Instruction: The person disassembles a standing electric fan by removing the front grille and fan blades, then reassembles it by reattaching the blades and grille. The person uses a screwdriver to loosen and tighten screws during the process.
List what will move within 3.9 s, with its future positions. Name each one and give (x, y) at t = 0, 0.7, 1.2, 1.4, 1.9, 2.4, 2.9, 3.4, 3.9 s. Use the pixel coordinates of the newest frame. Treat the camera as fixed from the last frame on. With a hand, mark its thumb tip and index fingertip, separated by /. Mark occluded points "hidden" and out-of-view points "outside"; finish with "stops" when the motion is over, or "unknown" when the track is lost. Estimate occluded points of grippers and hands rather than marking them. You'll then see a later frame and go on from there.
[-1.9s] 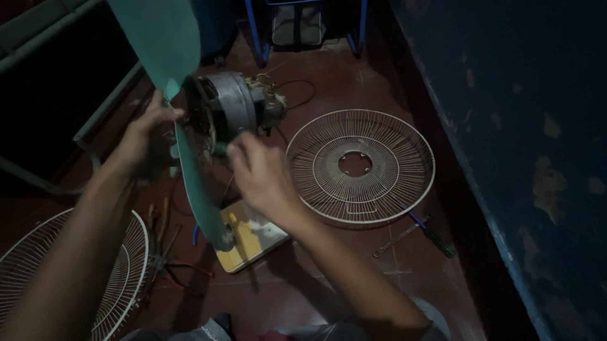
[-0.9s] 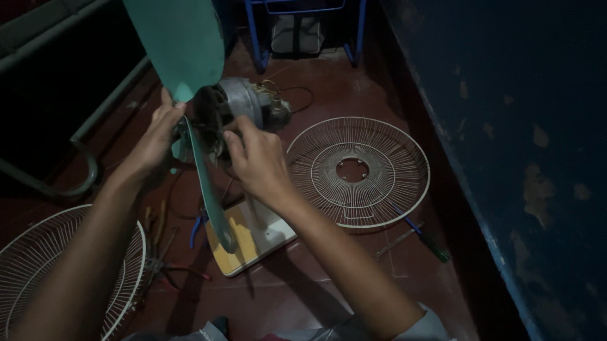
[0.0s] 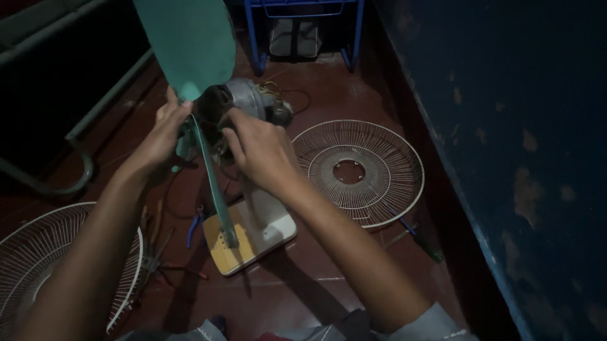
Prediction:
left hand: (189, 100)/(169, 81) (191, 101)/(168, 83) (193, 101)/(169, 84) (192, 102)/(169, 87) (193, 104)/(170, 87) (191, 102)/(176, 80) (193, 103)/(176, 83) (195, 103)/(178, 80) (202, 115)/(174, 75)
right hand: (224, 130)/(227, 120) (229, 128)/(222, 112) (222, 121)/(223, 111) (221, 122)/(223, 112) (221, 114)/(238, 126) (215, 135)/(236, 138) (230, 143)/(233, 139) (225, 130)/(235, 126) (234, 143)/(222, 117)

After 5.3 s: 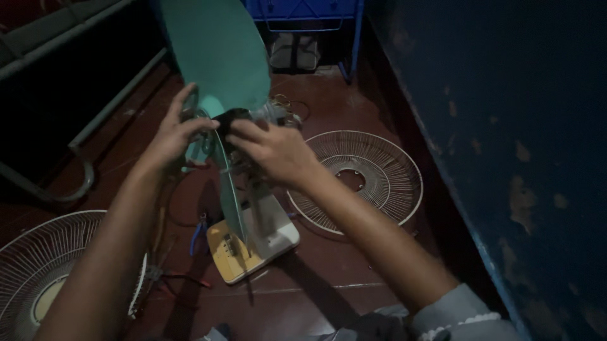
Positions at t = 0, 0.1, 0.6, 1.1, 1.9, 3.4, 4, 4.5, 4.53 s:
green-handled screwdriver: (230, 167) (236, 160) (229, 163) (233, 161) (235, 156) (241, 140) hidden hidden hidden
right hand: (243, 162)/(235, 141) (252, 160)/(229, 132) (248, 171)/(232, 160) (249, 173)/(233, 161) (244, 165)/(227, 144) (246, 150)/(242, 135) (242, 155)/(237, 138) stops

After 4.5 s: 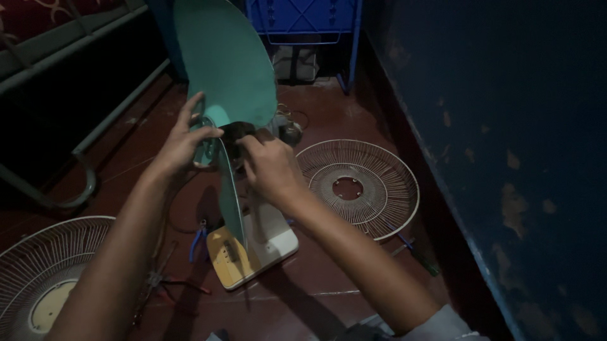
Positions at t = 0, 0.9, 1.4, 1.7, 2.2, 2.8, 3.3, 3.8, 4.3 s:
right hand: (245, 158)/(240, 142) (243, 158)/(239, 143) (235, 143)/(245, 144) (237, 148)/(237, 135) (250, 152)/(247, 135) (242, 147)/(246, 140) (241, 150)/(247, 136) (249, 151)/(252, 141) (244, 159)/(246, 150)

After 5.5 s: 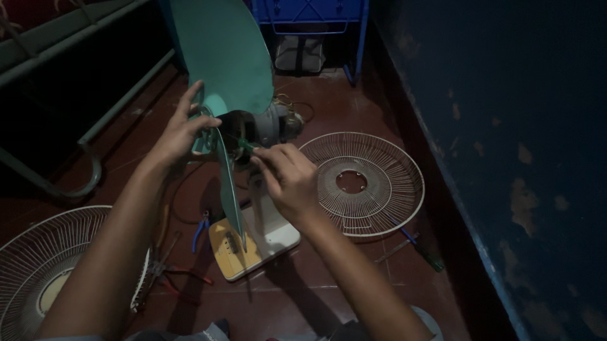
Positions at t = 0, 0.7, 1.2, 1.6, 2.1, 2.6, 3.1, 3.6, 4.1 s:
teal three-blade fan propeller: (213, 116) (213, 114) (211, 120) (209, 111) (219, 111) (215, 112) (233, 148) (225, 115) (233, 126)
green-handled screwdriver: (247, 145) (251, 150) (282, 145) (318, 209) (260, 311) (264, 308) (268, 304) (287, 269) (309, 228)
left hand: (220, 124)/(195, 83) (220, 123)/(194, 82) (219, 124)/(194, 82) (214, 120)/(191, 82) (222, 120)/(197, 83) (219, 118)/(194, 82) (223, 125)/(220, 119) (231, 122)/(199, 89) (234, 112)/(227, 104)
right hand: (257, 159)/(257, 151) (269, 168)/(262, 161) (306, 154)/(312, 144) (325, 193)/(323, 187) (259, 323)/(258, 306) (260, 318)/(261, 315) (265, 314)/(270, 297) (249, 302)/(255, 293) (300, 202)/(298, 204)

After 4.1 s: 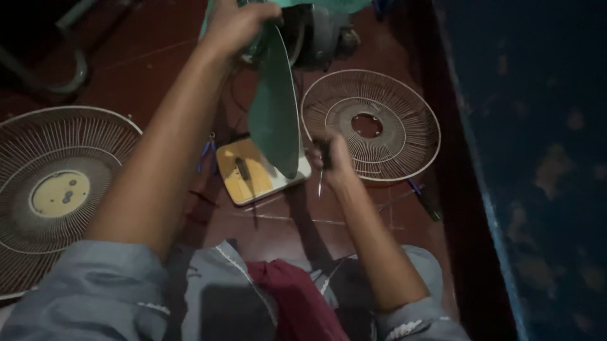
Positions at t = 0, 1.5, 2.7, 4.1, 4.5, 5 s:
teal three-blade fan propeller: (266, 33) (188, 7) (40, 212) (76, 211) (76, 201) (76, 201)
fan stand with motor and base: (299, 99) (291, 102) (280, 102) (280, 102) (280, 102) (287, 102)
green-handled screwdriver: (323, 163) hidden (237, 195) (187, 183) (263, 169) (351, 203)
left hand: (272, 14)/(261, 5) (195, 11)/outside (19, 217)/outside (106, 209)/(95, 190) (144, 191)/(137, 174) (300, 120)/(283, 113)
right hand: (319, 135)/(316, 138) (291, 42)/(351, 34) (221, 182)/(212, 176) (179, 162)/(172, 160) (260, 168)/(259, 162) (354, 202)/(347, 197)

